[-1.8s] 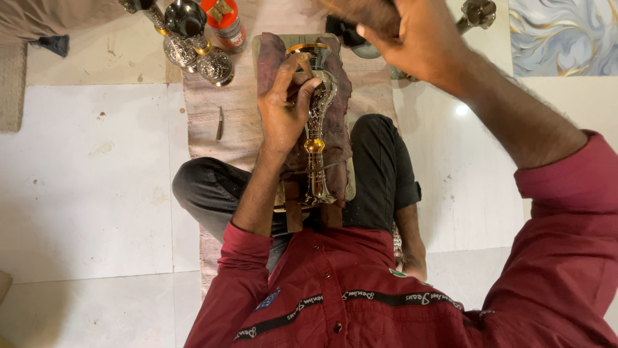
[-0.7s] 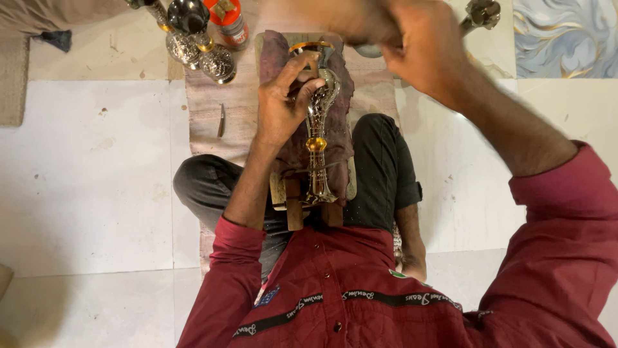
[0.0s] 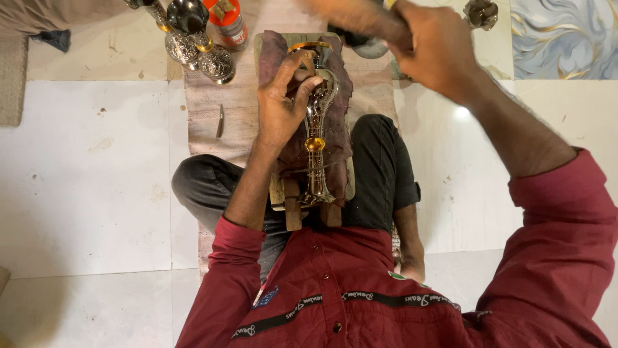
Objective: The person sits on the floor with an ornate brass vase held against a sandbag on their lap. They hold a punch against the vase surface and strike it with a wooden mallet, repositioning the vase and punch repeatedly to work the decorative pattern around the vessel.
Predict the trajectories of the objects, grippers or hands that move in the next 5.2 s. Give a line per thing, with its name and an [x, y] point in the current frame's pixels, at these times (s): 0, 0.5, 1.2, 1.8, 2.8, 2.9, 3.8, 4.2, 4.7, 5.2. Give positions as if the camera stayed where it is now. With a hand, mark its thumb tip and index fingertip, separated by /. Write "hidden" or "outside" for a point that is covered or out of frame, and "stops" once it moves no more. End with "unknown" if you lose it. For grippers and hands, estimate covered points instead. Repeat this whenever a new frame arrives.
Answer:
wooden mallet: [365, 17] [366, 16] [365, 95] [360, 118] [421, 73] [400, 80] [401, 81] [427, 72] [413, 79] [397, 75]
small metal punch: [308, 68] [310, 65] [326, 55] [362, 66] [361, 63] [361, 63] [361, 61] [359, 61] stops
left hand: [318, 80]/[307, 53] [317, 80]/[309, 49] [331, 69]/[332, 39] [350, 83]/[366, 54] [348, 81]/[360, 57] [347, 81]/[360, 57] [346, 82]/[361, 52] [344, 81]/[364, 49] [345, 82]/[363, 45] [343, 78]/[360, 44]
right hand: [389, 49]/[396, 20] [401, 39]/[397, 15] [375, 137]/[386, 114] [361, 141]/[373, 121] [391, 111]/[396, 108] [391, 113]/[398, 108] [394, 113]/[401, 106] [393, 107]/[400, 101] stops

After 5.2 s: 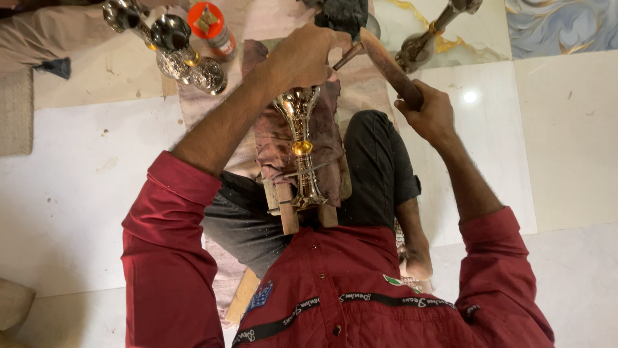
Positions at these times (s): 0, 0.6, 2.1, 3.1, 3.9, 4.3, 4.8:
wooden mallet: [390, 70] [426, 56] [404, 43] [396, 39] [392, 24] [365, 23] [386, 12]
small metal punch: [348, 56] [347, 55] [342, 50] [337, 48] [335, 43] stops
left hand: [334, 79]/[348, 44] [333, 75]/[349, 39] [331, 69]/[346, 37] [328, 70]/[341, 39] [326, 66]/[339, 31] stops
right hand: [391, 102]/[397, 94] [392, 97]/[400, 89] [388, 82]/[402, 67] [385, 71]/[396, 61] [382, 61]/[395, 45] [382, 56]/[391, 43] [375, 48]/[389, 37]

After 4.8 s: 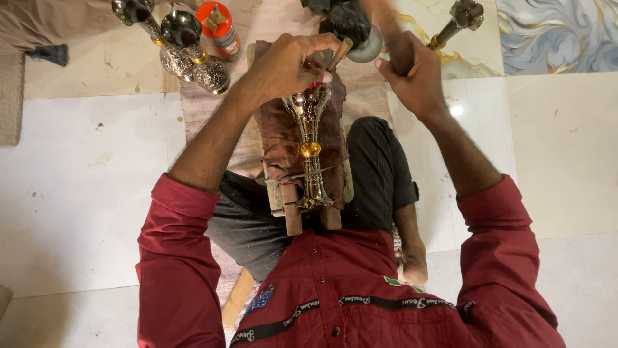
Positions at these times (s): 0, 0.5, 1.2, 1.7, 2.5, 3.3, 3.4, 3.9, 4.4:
wooden mallet: [390, 31] [402, 28] [393, 21] [351, 22] [355, 16] [375, 11] [328, 19] [321, 13] [330, 6]
small metal punch: [339, 55] [335, 55] [331, 53] [325, 54] [321, 51] [315, 54] [315, 53] [313, 51] [309, 50]
left hand: [329, 76]/[343, 45] [327, 77]/[340, 46] [324, 75]/[337, 43] [320, 75]/[331, 43] [321, 74]/[328, 50] [316, 72]/[322, 42] stops
right hand: [378, 63]/[391, 54] [375, 59]/[385, 48] [374, 52]/[384, 42] [373, 50]/[381, 32] [375, 43]/[381, 28] [362, 42]/[369, 22] [371, 44]/[375, 20] [364, 38]/[366, 13] [362, 36]/[365, 9]

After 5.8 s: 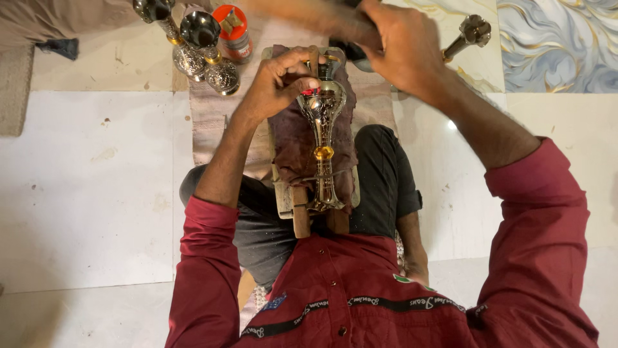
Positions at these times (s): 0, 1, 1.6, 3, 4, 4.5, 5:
wooden mallet: [319, 17] [335, 12] [309, 34] [335, 37] [364, 77] [330, 39] [304, 58]
small metal punch: [314, 64] [306, 63] [302, 66] [285, 66] [290, 93] [292, 90] [294, 95]
left hand: [322, 83]/[329, 54] [316, 79]/[320, 53] [314, 78]/[316, 51] [306, 69]/[300, 42] [309, 95]/[294, 87] [310, 92]/[288, 75] [312, 92]/[291, 76]
right hand: [362, 46]/[362, 16] [360, 37]/[358, 7] [362, 39]/[357, 15] [384, 61]/[386, 40] [399, 96]/[407, 87] [402, 28]/[381, 10] [357, 32]/[358, 17]

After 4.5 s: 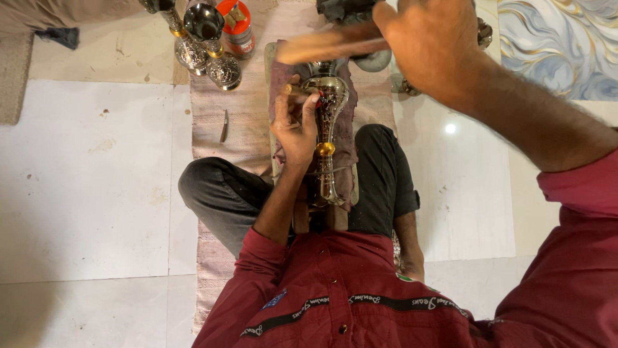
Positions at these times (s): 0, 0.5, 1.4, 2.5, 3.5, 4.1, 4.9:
wooden mallet: [338, 43] [312, 61] [324, 62] [330, 59] [368, 92] [336, 33] [326, 43]
small metal punch: [297, 92] [299, 97] [300, 96] [301, 93] [298, 69] [288, 84] [287, 84]
left hand: [315, 94]/[295, 76] [317, 94]/[297, 78] [318, 92]/[303, 77] [318, 92]/[303, 75] [310, 80]/[301, 65] [306, 84]/[284, 65] [306, 82]/[288, 63]
right hand: [409, 35]/[389, 16] [365, 37]/[367, 22] [381, 48]/[373, 32] [403, 43]/[398, 34] [378, 129]/[391, 91] [402, 62]/[370, 26] [394, 49]/[355, 25]

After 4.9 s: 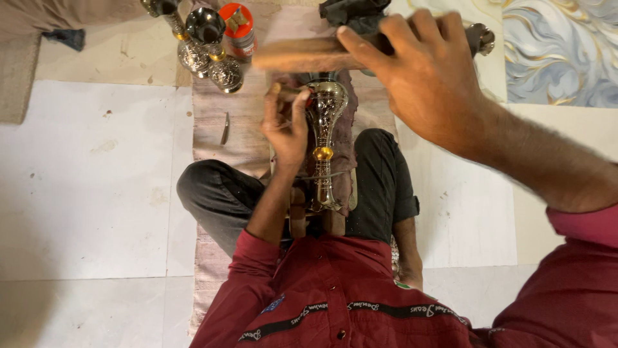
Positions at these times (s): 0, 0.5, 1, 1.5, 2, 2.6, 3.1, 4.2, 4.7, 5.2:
wooden mallet: [326, 54] [375, 70] [374, 26] [367, 54] [379, 93] [393, 80] [379, 101] [325, 54] [361, 57] [340, 61]
small metal punch: [288, 92] [311, 76] [314, 74] [312, 75] [334, 80] [336, 83] [301, 80] [301, 91] stops
left hand: [307, 90]/[290, 71] [322, 89]/[317, 54] [325, 84]/[321, 52] [323, 82]/[321, 51] [329, 92]/[339, 61] [330, 97]/[341, 68] [318, 83]/[311, 55] [318, 93]/[302, 85] [317, 94]/[305, 89] [318, 94]/[303, 81]
right hand: [393, 61]/[355, 38] [418, 97]/[397, 68] [417, 55]/[389, 24] [421, 80]/[403, 47] [409, 122]/[404, 87] [422, 102]/[420, 74] [406, 127]/[400, 92] [406, 58]/[364, 42] [401, 63]/[358, 41] [395, 66]/[358, 42]

